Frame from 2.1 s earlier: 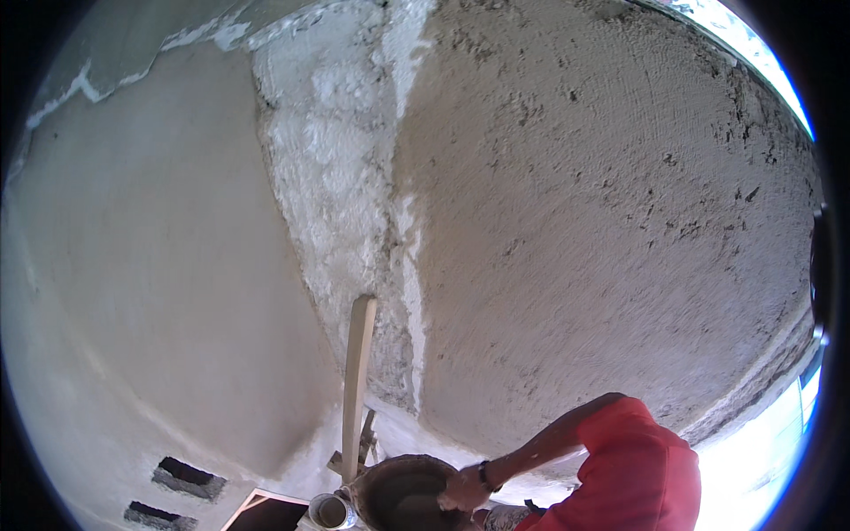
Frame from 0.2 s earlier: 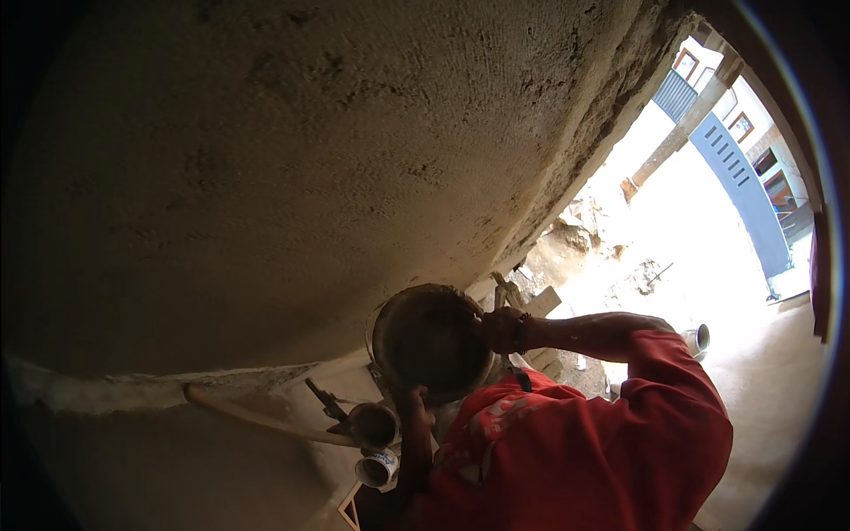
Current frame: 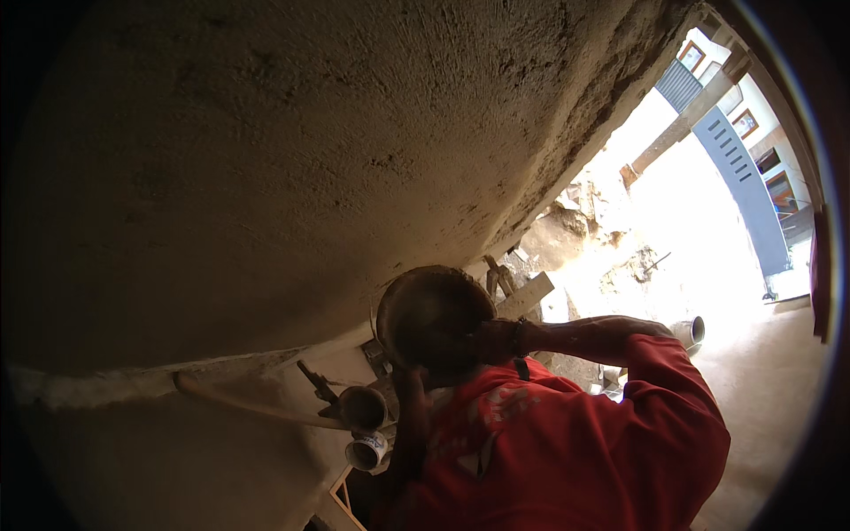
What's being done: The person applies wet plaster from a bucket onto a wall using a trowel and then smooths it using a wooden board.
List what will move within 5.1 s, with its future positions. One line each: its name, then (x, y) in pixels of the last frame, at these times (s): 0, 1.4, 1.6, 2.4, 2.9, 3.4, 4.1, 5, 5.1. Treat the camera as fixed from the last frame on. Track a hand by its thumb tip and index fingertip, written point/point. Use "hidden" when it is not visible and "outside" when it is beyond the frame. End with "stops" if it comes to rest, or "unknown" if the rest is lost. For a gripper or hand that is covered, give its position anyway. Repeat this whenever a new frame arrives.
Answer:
black plaster bucket: (434, 325) (455, 319) (452, 332) (430, 344) (422, 359) (433, 399) (426, 416) (412, 403) (417, 408)
wooden-handled metal trowel: (454, 345) (466, 351) (461, 351) (459, 345) (431, 335) (378, 468) (367, 308) (397, 400) (374, 424)
left hand: (422, 371)/(411, 359) (436, 362)/(420, 337) (435, 369)/(409, 341) (437, 386)/(413, 374) (442, 403)/(420, 399) (450, 432)/(428, 428) (445, 452)/(412, 456) (433, 442)/(400, 437) (431, 443)/(402, 437)
right hand: (476, 354)/(469, 348) (494, 365)/(482, 357) (512, 342)/(499, 330) (487, 328)/(480, 324) (478, 310)/(472, 297) (454, 383)/(408, 376) (465, 242)/(444, 234) (449, 353)/(417, 352) (436, 363)/(387, 360)

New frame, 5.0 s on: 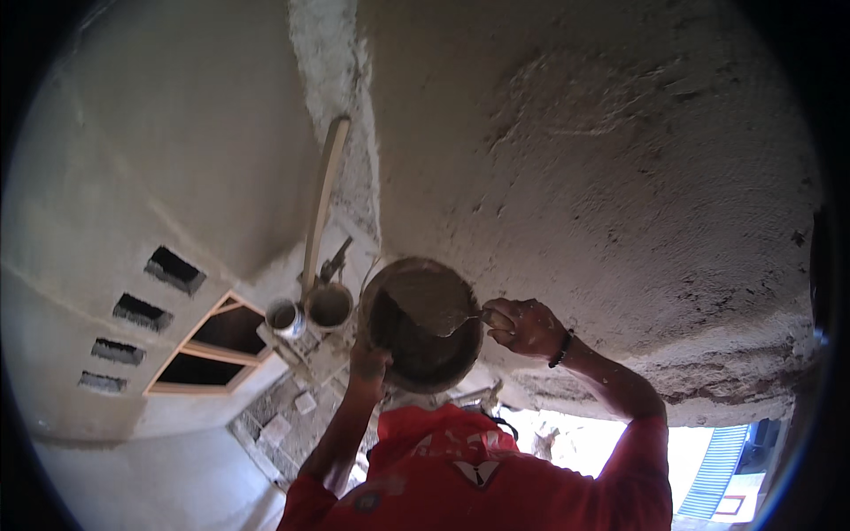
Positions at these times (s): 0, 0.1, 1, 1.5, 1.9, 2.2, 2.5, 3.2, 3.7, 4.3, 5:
black plaster bucket: (421, 325) (414, 332) (401, 325) (411, 306) (390, 318) (360, 324) (355, 327) (382, 287) (378, 295) (334, 319) (371, 286)
wooden-handled metal trowel: (441, 304) (435, 283) (473, 270) (422, 324) (397, 270) (278, 215) outside (419, 299) (388, 278) (261, 5) (411, 256)
left hand: (388, 354)/(380, 325) (383, 354)/(377, 328) (369, 347)/(363, 321) (379, 332)/(377, 306) (358, 339)/(350, 312) (336, 354)/(330, 329) (332, 357)/(330, 335) (357, 316)/(353, 286) (348, 325)/(338, 290) (314, 348)/(305, 320) (346, 313)/(337, 277)
right hand: (495, 332)/(491, 305) (504, 314)/(500, 276) (536, 287)/(530, 272) (469, 339)/(459, 325) (463, 291)/(454, 267) (411, 224)/(374, 164) (571, 5)/(562, 7) (454, 300)/(447, 288) (438, 301)/(433, 279) outside (458, 261)/(448, 248)

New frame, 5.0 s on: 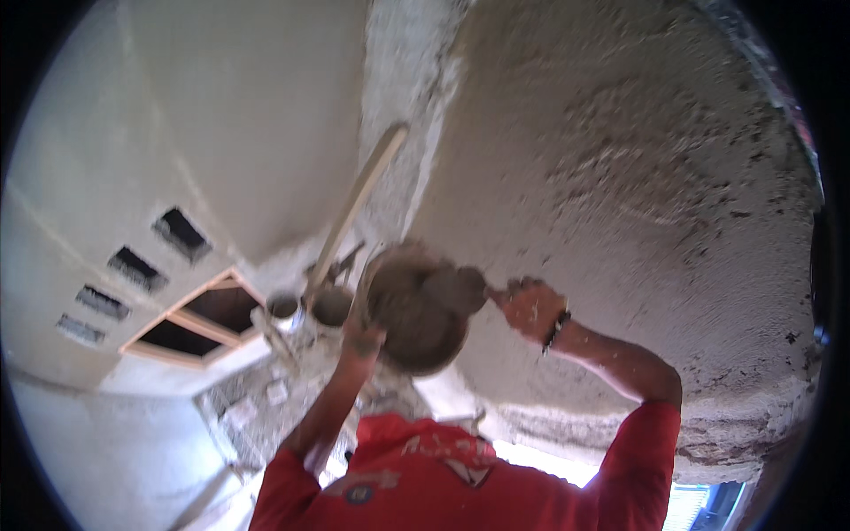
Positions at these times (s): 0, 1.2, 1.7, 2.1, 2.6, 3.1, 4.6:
black plaster bucket: (413, 311) (378, 317) (389, 329) (460, 330) (495, 340) (484, 355) (520, 360)
wooden-handled metal trowel: (461, 289) outside (642, 142) (497, 328) (502, 351) (619, 318) (520, 376)
left hand: (384, 333)/(377, 294) (348, 347)/(342, 318) (361, 355)/(355, 325) (425, 346)/(427, 321) (454, 363)/(457, 334) (447, 375)/(445, 347) (481, 380)/(481, 347)
right hand: (507, 304)/(498, 289) (614, 47)/(561, 9) (649, 159)/(633, 135) (527, 343)/(526, 332) (547, 376)/(545, 358) (670, 351)/(680, 317) (566, 397)/(565, 379)

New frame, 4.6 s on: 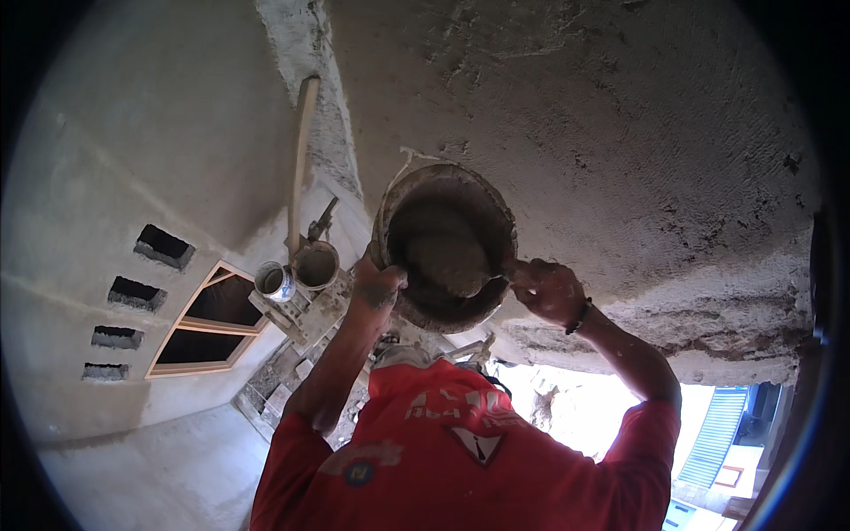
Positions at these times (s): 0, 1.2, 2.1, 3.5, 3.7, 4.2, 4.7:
black plaster bucket: (446, 247) (429, 262) (457, 252) (480, 262) (472, 254) (453, 258) (425, 255)
wooden-handled metal trowel: (457, 267) (585, 172) (481, 246) (493, 288) (476, 279) (504, 218) hidden
left hand: (404, 275)/(401, 242) (393, 282)/(388, 257) (408, 270)/(409, 242) (439, 266)/(439, 233) (428, 264)/(428, 239) (404, 268)/(402, 237) (383, 282)/(380, 256)
right hand: (521, 283)/(512, 262) (663, 217)/(655, 198) (542, 279)/(538, 252) (518, 303)/(515, 299) (532, 308)/(527, 288) (583, 249)/(581, 230) unknown

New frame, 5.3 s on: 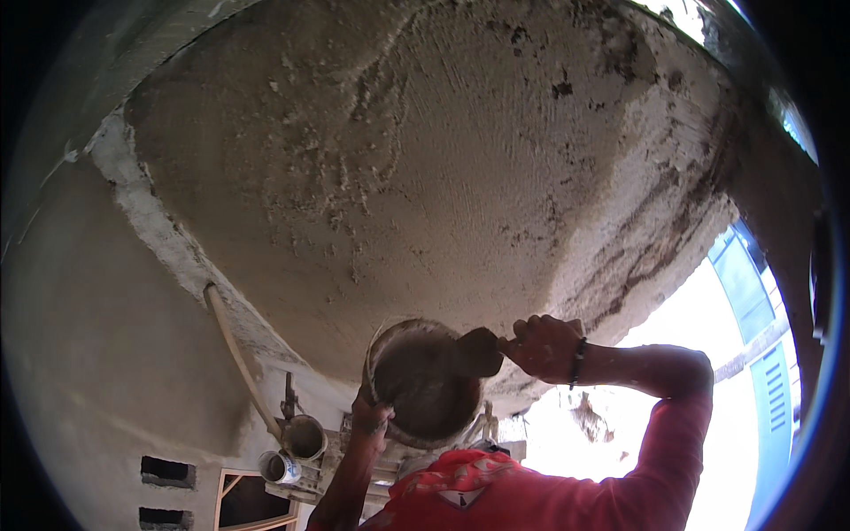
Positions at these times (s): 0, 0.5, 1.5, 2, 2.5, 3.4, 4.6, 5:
black plaster bucket: (425, 384) (465, 374) (445, 371) (463, 378) (488, 376) (454, 368) (461, 370) (432, 364)
wooden-handled metal trowel: (475, 353) (488, 403) (524, 280) (531, 373) (510, 407) (558, 264) (488, 379) (458, 335)
left hand: (389, 406)/(383, 382) (423, 392)/(421, 363) (403, 399)/(400, 368) (430, 392)/(424, 352) (444, 391)/(450, 354) (410, 391)/(406, 352) (418, 393)/(402, 351) (387, 392)/(381, 360)
right hand: (515, 355)/(513, 347) (511, 409)/(504, 406) (600, 309)/(590, 294) (585, 378)/(576, 365) (530, 419)/(526, 411) (671, 235)/(650, 206) (513, 390)/(505, 376) (528, 334)/(520, 319)

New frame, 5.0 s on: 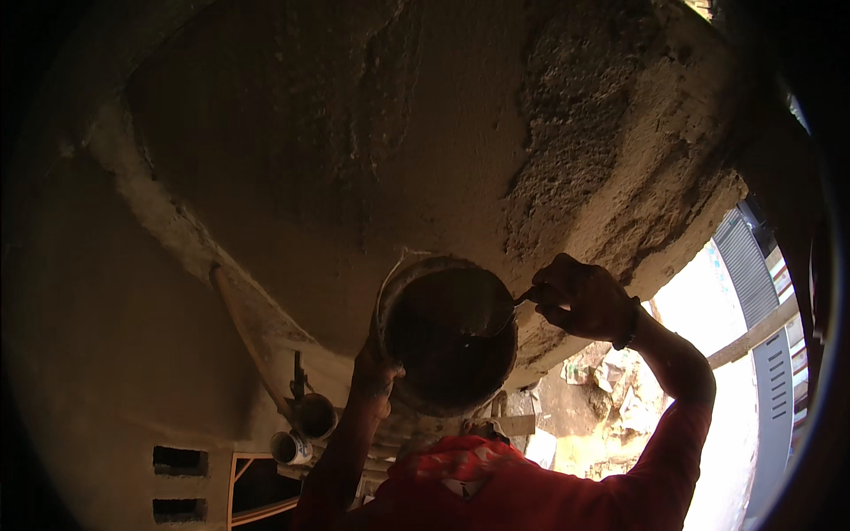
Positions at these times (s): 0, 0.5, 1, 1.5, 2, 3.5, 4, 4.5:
black plaster bucket: (446, 335) (412, 347) (463, 341) (476, 344) (496, 327) (447, 362) (405, 353) (393, 354)
wooden-handled metal trowel: (475, 303) (599, 47) (559, 281) (497, 361) (526, 311) (481, 346) (425, 363) (405, 348)
left hand: (402, 364)/(395, 332) (376, 376)/(366, 350) (422, 364)/(418, 336) (437, 363)/(426, 332) (448, 355)/(444, 318) (413, 394)/(398, 365) (377, 388)/(353, 359) (365, 386)/(352, 361)
right hand: (546, 301)/(538, 286) (639, 76)/(631, 66) (621, 288)/(616, 266) (520, 371)/(525, 368) (589, 320)/(583, 305) (505, 344)/(501, 340) (468, 361)/(463, 350) (470, 346)/(457, 332)

